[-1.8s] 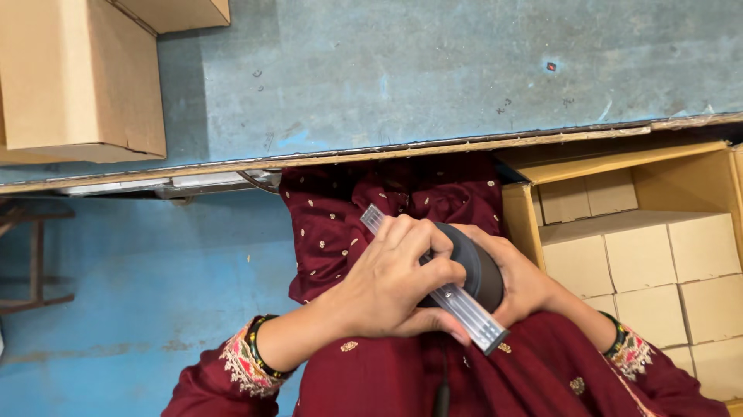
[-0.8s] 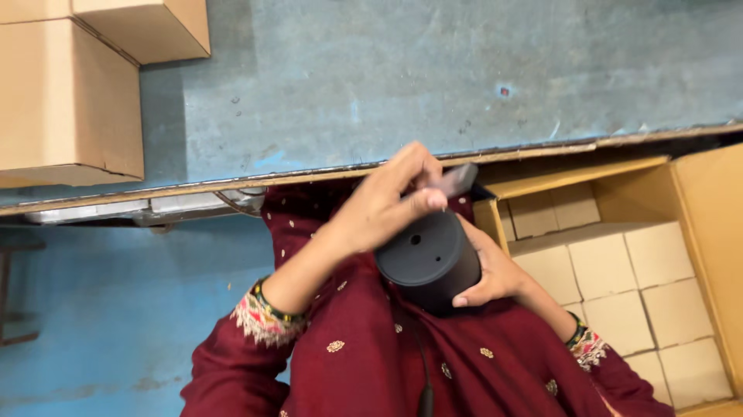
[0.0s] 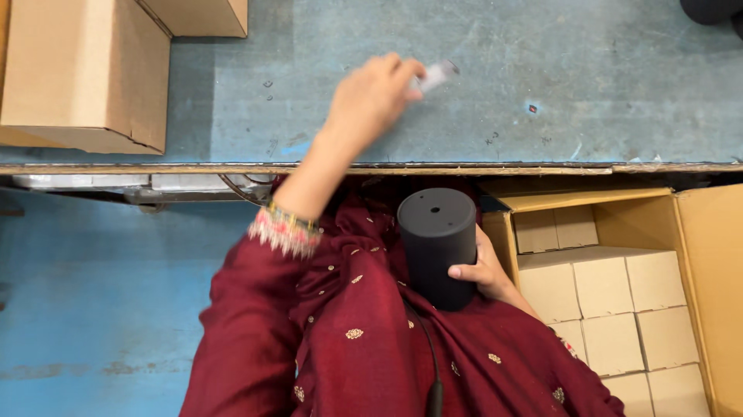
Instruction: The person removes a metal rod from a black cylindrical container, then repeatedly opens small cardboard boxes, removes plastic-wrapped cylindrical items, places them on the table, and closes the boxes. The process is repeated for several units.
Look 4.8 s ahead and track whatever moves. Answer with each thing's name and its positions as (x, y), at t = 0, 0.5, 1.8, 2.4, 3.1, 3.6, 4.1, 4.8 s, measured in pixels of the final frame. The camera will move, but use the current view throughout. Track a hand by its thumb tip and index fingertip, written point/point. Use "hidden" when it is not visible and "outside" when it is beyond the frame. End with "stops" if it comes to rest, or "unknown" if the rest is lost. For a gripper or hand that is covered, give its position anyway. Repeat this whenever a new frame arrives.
metal bar with two pins: (416, 83) (336, 34) stops
black cylindrical container: (439, 246) (432, 232) (429, 229) (436, 237) (432, 230) (427, 222) (425, 216) (416, 205)
left hand: (413, 93)/(414, 73) (431, 259)/(413, 204) (427, 269)/(406, 207) (417, 292)/(410, 211) (423, 286)/(399, 200) (427, 266)/(398, 193) (424, 248)/(392, 188) (417, 248)/(393, 186)
right hand: (453, 270)/(448, 218) (446, 241)/(438, 211) (453, 244)/(440, 215) (457, 247)/(448, 211) (436, 277)/(440, 219) (452, 248)/(434, 217) (458, 229)/(429, 217) (438, 267)/(447, 204)

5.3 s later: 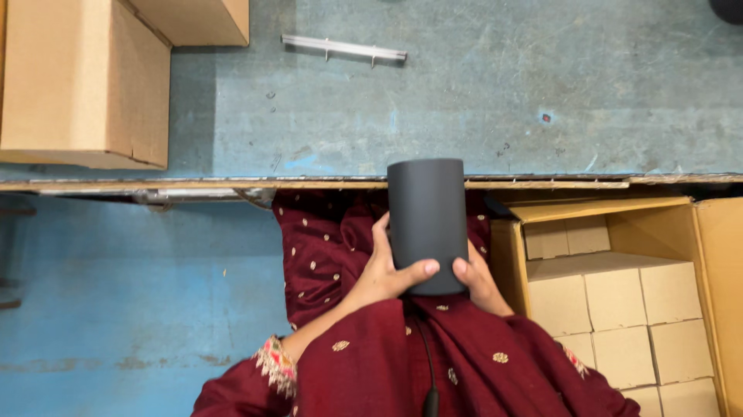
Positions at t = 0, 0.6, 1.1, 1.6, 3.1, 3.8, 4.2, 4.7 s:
black cylindrical container: (427, 226) (434, 247) (424, 223) (427, 231) (423, 227) (426, 233) (448, 248) (449, 259)
left hand: (431, 269)/(395, 208) (432, 306)/(412, 216) (433, 280)/(396, 200) (429, 259)/(392, 200) (427, 258)/(398, 209) (429, 272)/(399, 208) (429, 307)/(409, 217) (423, 304)/(416, 223)
right hand: (459, 266)/(442, 234) (453, 307)/(461, 233) (442, 277)/(448, 214) (456, 256)/(434, 228) (465, 237)/(433, 230) (457, 266)/(439, 226) (448, 296)/(446, 242) (446, 298)/(443, 249)

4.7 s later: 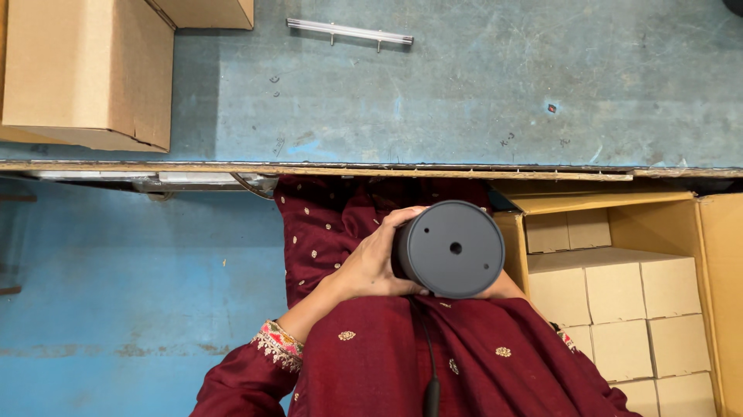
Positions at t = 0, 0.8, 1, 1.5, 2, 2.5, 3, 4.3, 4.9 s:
metal bar with two pins: (349, 31) (349, 31) (349, 31) (396, 120) (457, 202) (451, 222) (437, 222) (460, 191) (503, 190)
black cylindrical container: (449, 249) (377, 201) (349, 208) (374, 230) (405, 245) (399, 251) (393, 257) (410, 233) (386, 255)
left hand: (424, 292)/(418, 210) (316, 220)/(371, 203) (291, 228)/(334, 206) (314, 249)/(342, 217) (349, 254)/(363, 218) (349, 260)/(357, 223) (339, 256)/(359, 228) (352, 234)/(374, 216) (327, 224)/(372, 208)
right hand: (446, 289)/(443, 241) (433, 211)/(421, 164) (380, 42)/outside (407, 143)/(396, 115) (465, 221)/(453, 190) (459, 229)/(453, 208) (438, 236)/(425, 203) (457, 203)/(444, 182) (502, 190)/(491, 171)

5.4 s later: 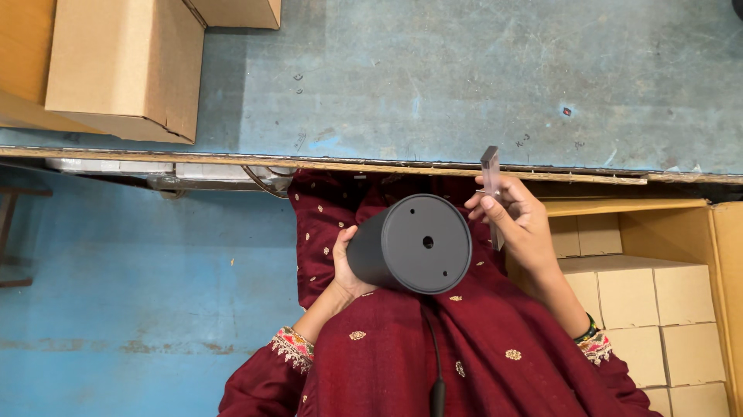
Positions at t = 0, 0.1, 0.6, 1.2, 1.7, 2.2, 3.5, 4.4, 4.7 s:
metal bar with two pins: (492, 197) (491, 198) (480, 198) (473, 76) (471, 103) stops
black cylindrical container: (410, 244) (412, 241) (411, 235) (419, 223) (436, 213) (435, 200) (371, 178) (368, 185) (369, 186)
left hand: (352, 226)/(389, 226) (353, 224)/(390, 225) (353, 224)/(396, 232) (365, 218)/(402, 220) (390, 250)/(387, 212) (419, 242)/(392, 191) (362, 233)/(339, 187) (354, 225)/(349, 196) (358, 218)/(352, 189)
right hand: (484, 200)/(478, 181) (482, 200)/(476, 183) (471, 205)/(468, 188) (445, 104)/(460, 48) (461, 230)/(446, 195) (465, 200)/(433, 193) (406, 224)/(389, 196) (401, 215)/(399, 166) (398, 203)/(392, 152)

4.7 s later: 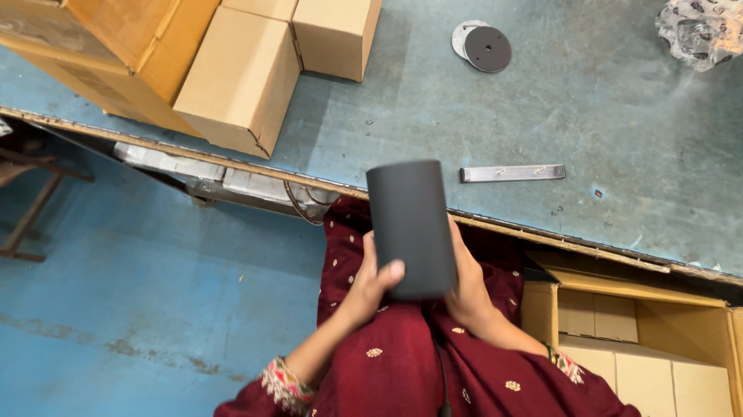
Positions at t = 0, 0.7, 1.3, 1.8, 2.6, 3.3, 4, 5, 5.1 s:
black cylindrical container: (412, 229) (390, 228) (411, 233) (405, 227) (412, 231) (429, 250) (464, 285) (536, 237) (553, 247)
left hand: (397, 255)/(391, 230) (384, 249)/(370, 219) (401, 259)/(388, 212) (400, 244)/(393, 225) (396, 251)/(408, 224) (435, 295)/(414, 224) (449, 332)/(435, 243) (435, 270)/(447, 250) (433, 271)/(444, 253)
right hand: (436, 249)/(440, 202) (424, 272)/(433, 213) (439, 250)/(451, 207) (452, 256)/(434, 229) (438, 258)/(447, 220) (444, 274)/(464, 250) (467, 311)/(474, 290) (537, 282)/(505, 264) (555, 290)/(518, 270)

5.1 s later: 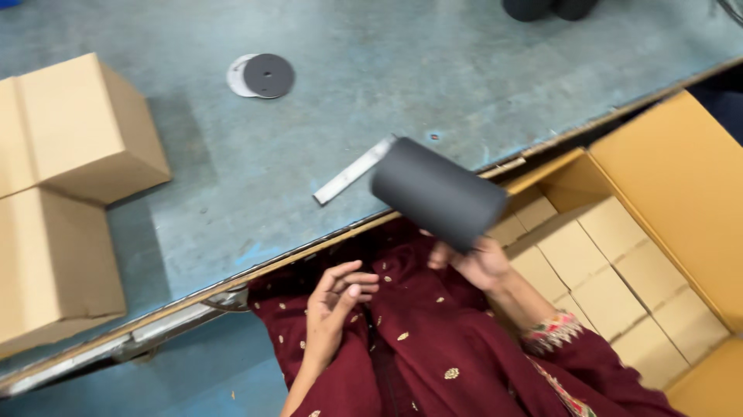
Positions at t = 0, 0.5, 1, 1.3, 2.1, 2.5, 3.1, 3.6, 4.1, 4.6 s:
black cylindrical container: (438, 193) (444, 235) (423, 247) (410, 238) outside outside hidden hidden hidden hidden
small cardboard box: (534, 279) (534, 279) (534, 279) (534, 279) (534, 279) (534, 279) (534, 279) (534, 279) (504, 253) (549, 239)
left hand: (355, 288)/(357, 263) (357, 296)/(329, 239) (397, 294)/(361, 242) (380, 276)/(339, 237) outside outside outside (370, 218)/(370, 210) (377, 216)/(377, 208) (368, 179)/(367, 161)
right hand: (461, 227)/(428, 230) (465, 263)/(433, 283) (443, 261)/(407, 270) (434, 252)/(398, 253) (322, 263)/(299, 254) (400, 228)/(387, 223) (385, 291)/(371, 274) (535, 299)/(517, 266) (525, 277)/(480, 226) (589, 263)/(565, 183)

